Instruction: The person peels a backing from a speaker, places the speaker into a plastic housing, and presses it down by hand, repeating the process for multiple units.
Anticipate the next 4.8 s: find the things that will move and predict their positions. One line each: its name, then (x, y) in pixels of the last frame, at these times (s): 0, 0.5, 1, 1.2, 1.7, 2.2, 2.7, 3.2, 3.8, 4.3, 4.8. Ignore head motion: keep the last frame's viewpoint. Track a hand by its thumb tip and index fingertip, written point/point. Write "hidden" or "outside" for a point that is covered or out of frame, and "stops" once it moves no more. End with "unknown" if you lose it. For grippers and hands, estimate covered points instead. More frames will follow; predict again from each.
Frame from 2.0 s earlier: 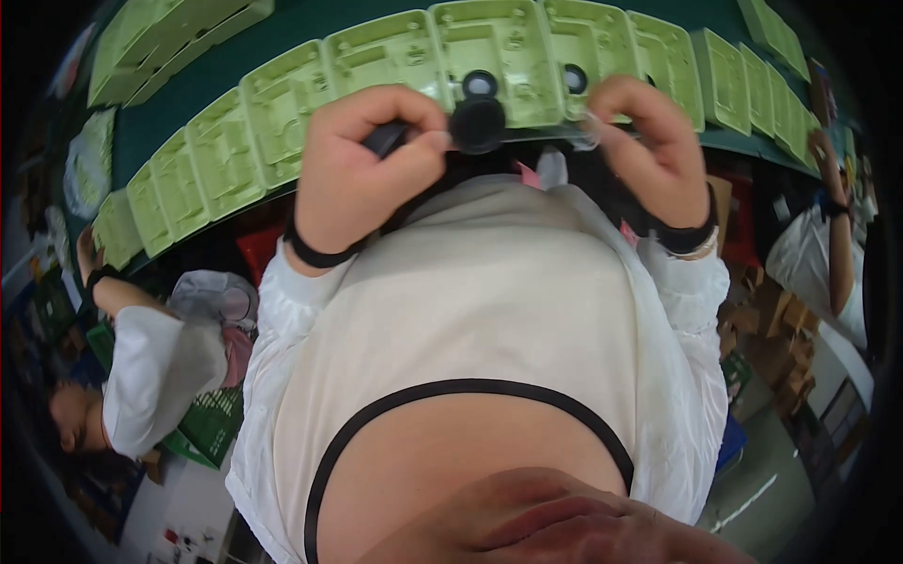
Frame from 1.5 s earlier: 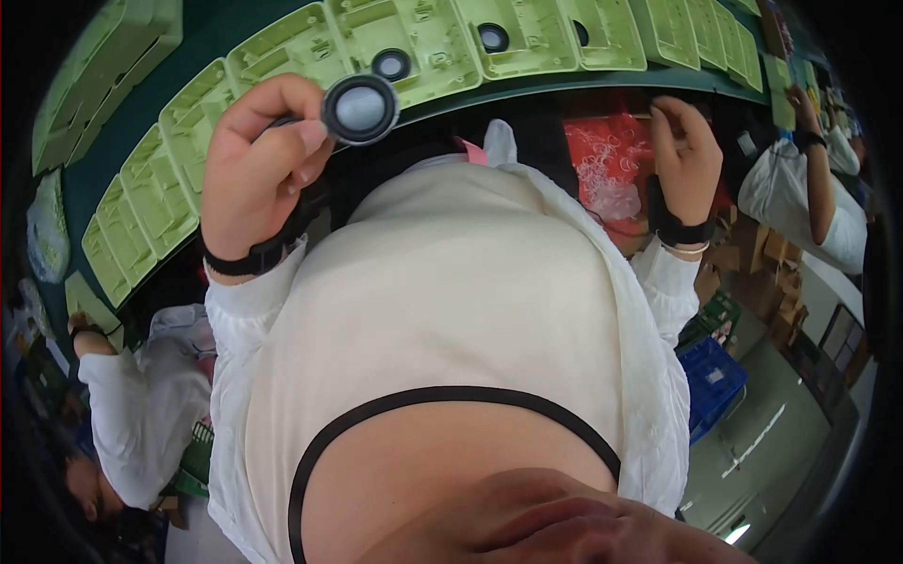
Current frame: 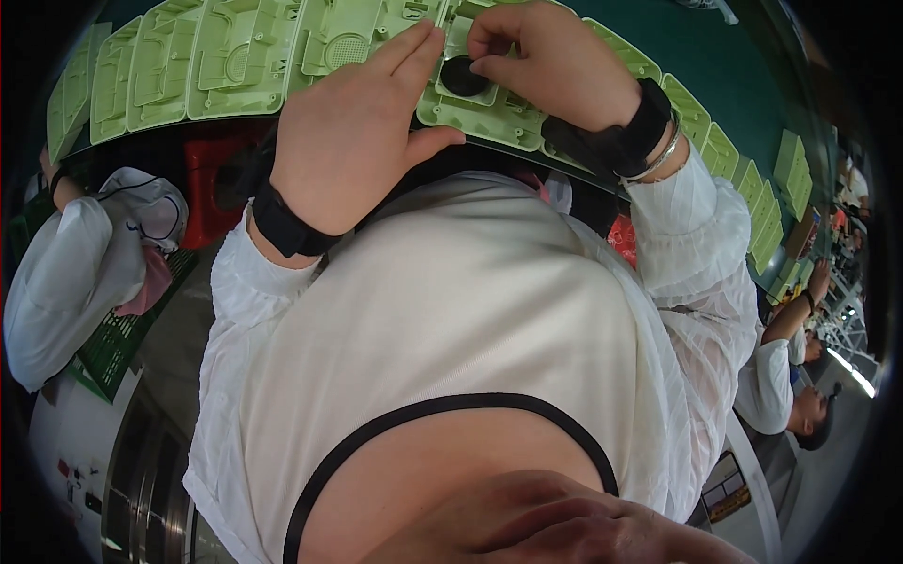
green plastic housing: (487, 82) (487, 82) (487, 82) (487, 82) (487, 82) (487, 82) (487, 82) (487, 82) (487, 82) (487, 82) (467, 49)
green plastic housing: (684, 113) (684, 113) (684, 113) (684, 113) (684, 113) (684, 113) (684, 113) (684, 113) (684, 113) (684, 113) (657, 135)
left hand: (447, 134)/(440, 37) (452, 135)/(444, 36) (452, 134)/(445, 35) (451, 133)/(445, 34) (449, 134)/(444, 37) (452, 136)/(431, 45) (449, 135)/(434, 43) (452, 135)/(436, 41) (451, 138)/(435, 44) (439, 134)/(438, 42) (438, 132)/(456, 67)
right hand: (487, 65)/(492, 59) (489, 68)/(492, 63) (490, 66)/(490, 69) (488, 67)/(489, 68) (491, 84)/(496, 72) (498, 109)/(490, 53) (468, 142)/(455, 74) (482, 136)/(454, 75) (483, 133)/(480, 66) (488, 163)/(461, 105) (625, 197)/(675, 160)

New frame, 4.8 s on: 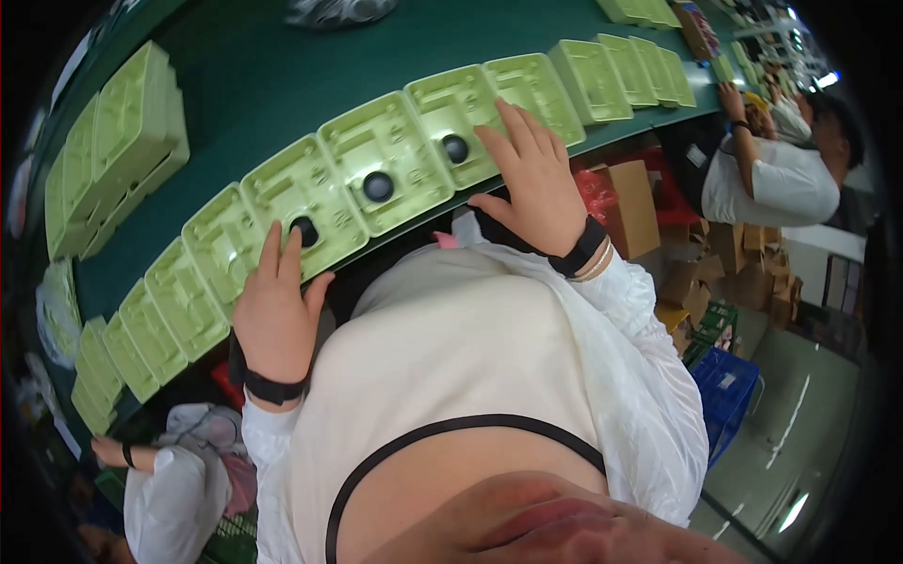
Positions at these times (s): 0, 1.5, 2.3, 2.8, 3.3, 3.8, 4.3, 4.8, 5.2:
black round speaker disc: (303, 231) (513, 106) (337, 176) stops
black round speaker disc: hidden hidden hidden hidden hidden (181, 340) (175, 312) (189, 292) (176, 307)
stack of black speaker discs: hidden hidden hidden (155, 378) (145, 393) (182, 340) (174, 336) (172, 334) (167, 331)
green plastic housing: (303, 204) (521, 87) (348, 149) stops
green plastic housing: (384, 159) (560, 76) (538, 69) stops
green plastic housing: (463, 124) (608, 74) (583, 66) stops
green plastic housing: (536, 99) (646, 73) (621, 66) stops
green plastic housing: (590, 80) (674, 73) (647, 63) stops
green plastic housing: (626, 70) (700, 76) (667, 65) stops
green plastic housing: (230, 243) (230, 243) (235, 248) (250, 239) (256, 234) stops
left hand: (320, 277)/(292, 234) (522, 156)/(519, 125) (180, 336)/(143, 350) (167, 365)/(152, 341) (130, 379)/(137, 348) (157, 330)/(177, 292) (154, 310)/(168, 290) (186, 325)/(191, 318) (183, 324)/(185, 315)
right hand: (485, 192)/(478, 132) (618, 123)/(622, 111) (312, 288)/(263, 267) (290, 305)/(275, 270) (274, 291)/(255, 259) (192, 326)/(152, 319) (189, 311)/(172, 298) (192, 294)/(186, 271) (186, 308)/(167, 300)

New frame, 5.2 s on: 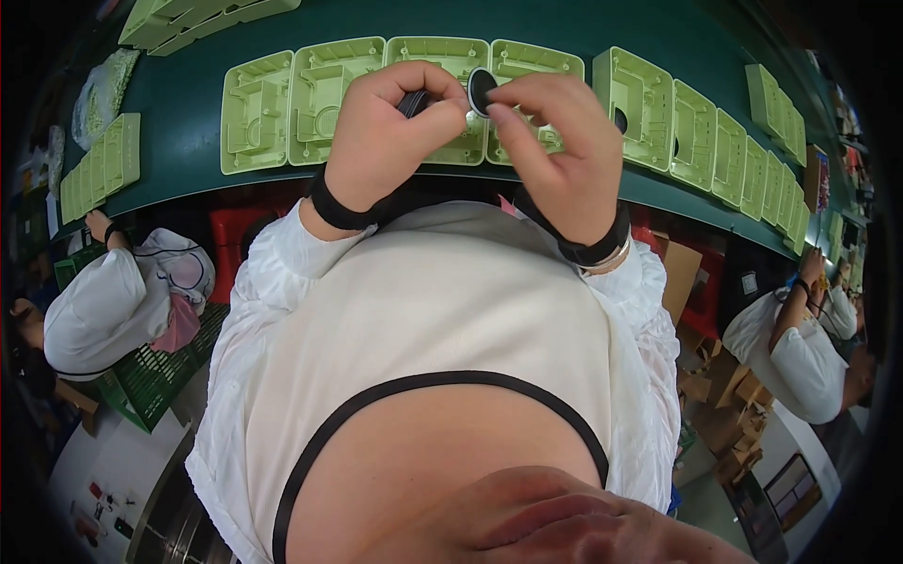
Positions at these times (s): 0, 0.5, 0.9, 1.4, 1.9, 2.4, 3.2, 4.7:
black round speaker disc: (483, 92) (482, 111) (489, 105) (485, 110) (513, 145) (517, 158) (551, 111) (519, 128)
stack of black speaker discs: (413, 103) (428, 122) (433, 122) (432, 128) (458, 153) hidden hidden hidden
left hand: (456, 111)/(460, 107) (475, 131)/(471, 123) (483, 127)/(485, 124) (477, 134)/(478, 129) (497, 165)/(491, 158) (481, 148)/(486, 149) (474, 150)/(476, 94) (496, 165)/(505, 84)
right hand: (506, 103)/(510, 78) (504, 129)/(499, 116) (514, 130)/(512, 116) (507, 139)/(505, 125) (540, 162)/(539, 151) (667, 282)/(677, 275) (570, 124)/(571, 112) (535, 125)/(541, 126)

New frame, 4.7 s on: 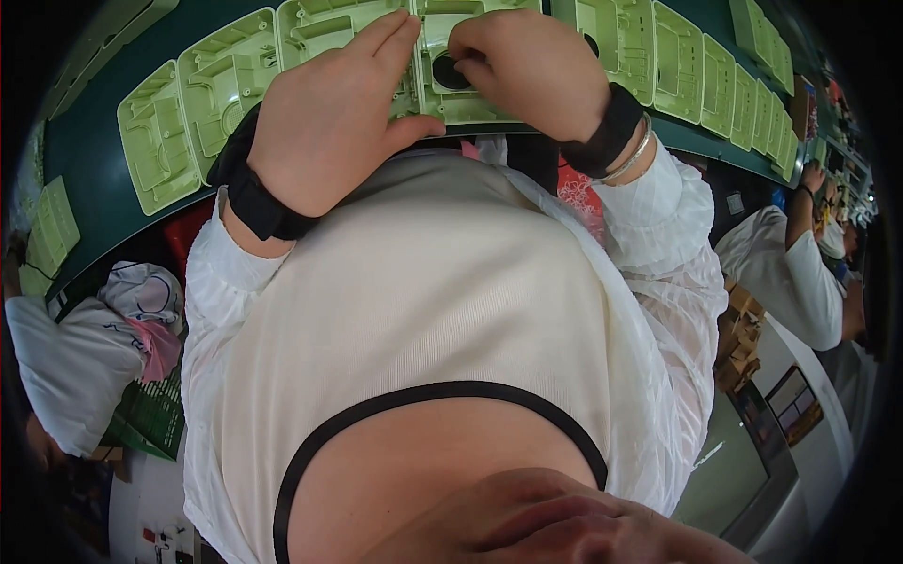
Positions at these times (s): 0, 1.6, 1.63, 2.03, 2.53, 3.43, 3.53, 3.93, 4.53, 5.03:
black round speaker disc: (590, 47) (590, 47) (590, 47) (590, 47) (590, 47) (593, 51) (586, 49) (606, 47) outside outside
black round speaker disc: (450, 70) (456, 69) (456, 68) (454, 68) (454, 67) (476, 66) (468, 65) (505, 29) hidden hidden
green plastic housing: (610, 42) (610, 42) (610, 42) (610, 42) (610, 42) (607, 36) (600, 35) (607, 28) outside outside
green plastic housing: (677, 63) (677, 63) (677, 63) (677, 63) (677, 63) (674, 62) (669, 59) (649, 36) outside outside
green plastic housing: (717, 89) (717, 89) (717, 89) (717, 89) (717, 89) (713, 85) (710, 80) (699, 54) outside (733, 15)
green plastic housing: (477, 56) (477, 56) (477, 56) (477, 56) (477, 56) (503, 41) (499, 41) (537, 7) outside outside
left hand: (427, 120)/(421, 22) (437, 121)/(421, 27) (437, 121)/(422, 27) (442, 121)/(423, 29) (438, 122)/(421, 32) (442, 131)/(457, 74) (447, 128)/(465, 93) (479, 72)/(489, 63) outside outside
right hand: (469, 63)/(478, 62) (462, 126)/(459, 49) (461, 124)/(459, 49) (464, 132)/(452, 70) (467, 99)/(467, 51) (634, 80)/(702, 80) (651, 84)/(714, 93) (646, 53)/(689, 55) outside (704, 3)/(727, 16)

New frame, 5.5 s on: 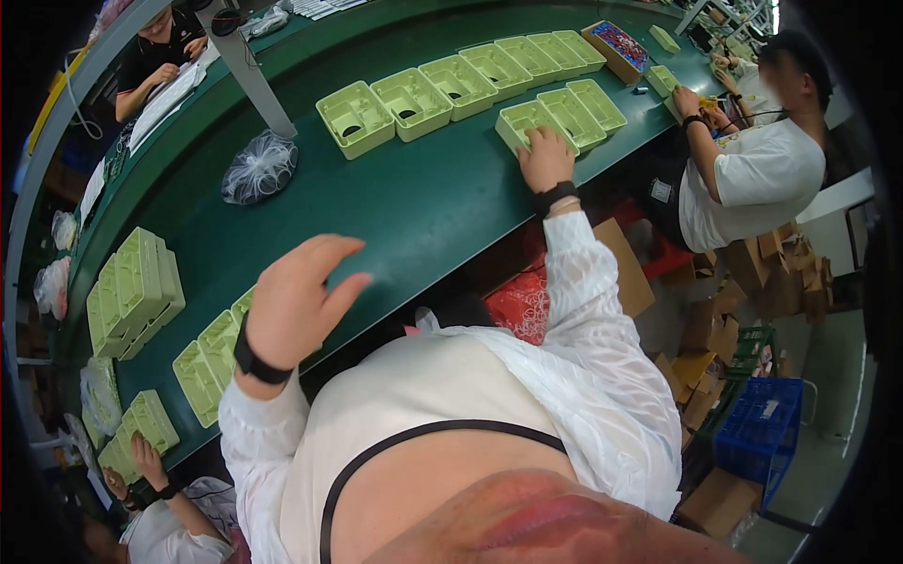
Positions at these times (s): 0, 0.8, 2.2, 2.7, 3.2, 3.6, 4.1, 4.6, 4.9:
black round speaker disc: hidden hidden hidden hidden (191, 406) (211, 388) (211, 374) (213, 369) (207, 376)
stack of black speaker discs: hidden hidden hidden hidden (192, 407) (215, 387) (211, 392) (203, 390) (202, 390)
green plastic housing: (533, 131) (582, 114) (582, 114) (582, 114) (582, 114) hidden hidden hidden hidden
green plastic housing: (250, 309) (250, 309) (266, 329) (270, 326) (245, 357) stops
green plastic housing: hidden (151, 425) (144, 426) (181, 392) stops
left hand: (357, 280)/(353, 249) (212, 378)/(191, 388) (156, 432)/(151, 428) (205, 410)/(202, 398) (168, 380)/(187, 371) (183, 355)/(209, 355) (194, 364)/(210, 359) (212, 383)/(218, 375) (210, 383)/(216, 375)
right hand: (521, 149)/(531, 134) (341, 282)/(330, 256) (282, 335)/(269, 313) (290, 342)/(279, 323) (234, 379)/(217, 362) (217, 386)/(197, 379) (215, 371)/(210, 361) (219, 365)/(211, 354) (221, 381)/(209, 378)

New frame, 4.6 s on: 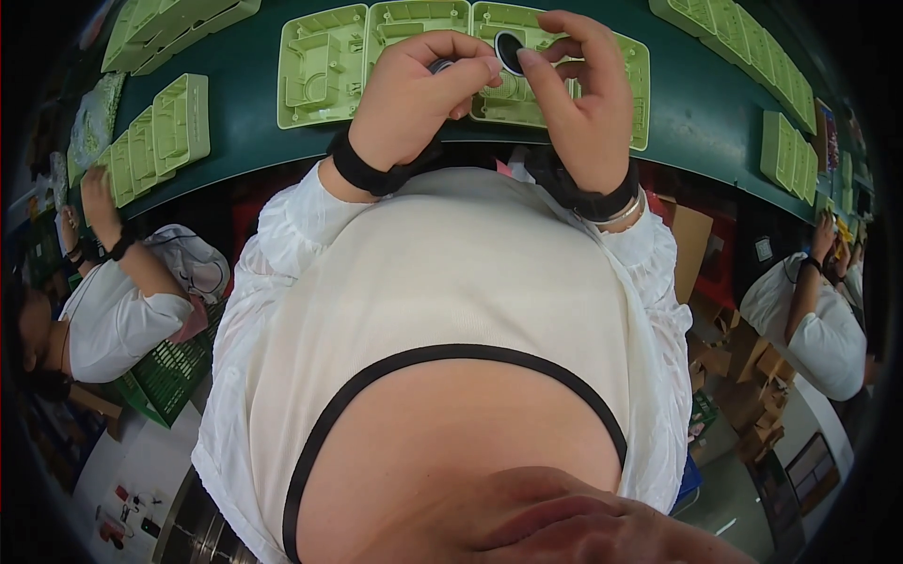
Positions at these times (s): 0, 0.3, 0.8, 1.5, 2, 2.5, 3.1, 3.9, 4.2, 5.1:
black round speaker disc: (509, 52) (489, 53) (499, 67) (541, 121) (568, 127) (587, 99) (584, 103) (579, 102) (582, 100) (589, 98)
stack of black speaker discs: (442, 66) (433, 65) (451, 76) (474, 105) (491, 128) hidden hidden hidden hidden hidden
left hand: (491, 67)/(498, 66) (482, 65)/(490, 63) (499, 91)/(493, 84) (510, 114)/(517, 117) (538, 113)/(547, 122) (566, 114)/(583, 66) (561, 130)/(566, 64) (563, 130)/(570, 63) unknown
right hand: (533, 56)/(537, 34) (516, 77)/(510, 58) (522, 92)/(519, 78) (653, 234)/(653, 230) (586, 148)/(598, 136) (604, 101)/(609, 94) (598, 97)/(596, 94) (594, 96)/(597, 98) (597, 95)/(599, 99) (581, 140)/(607, 90)

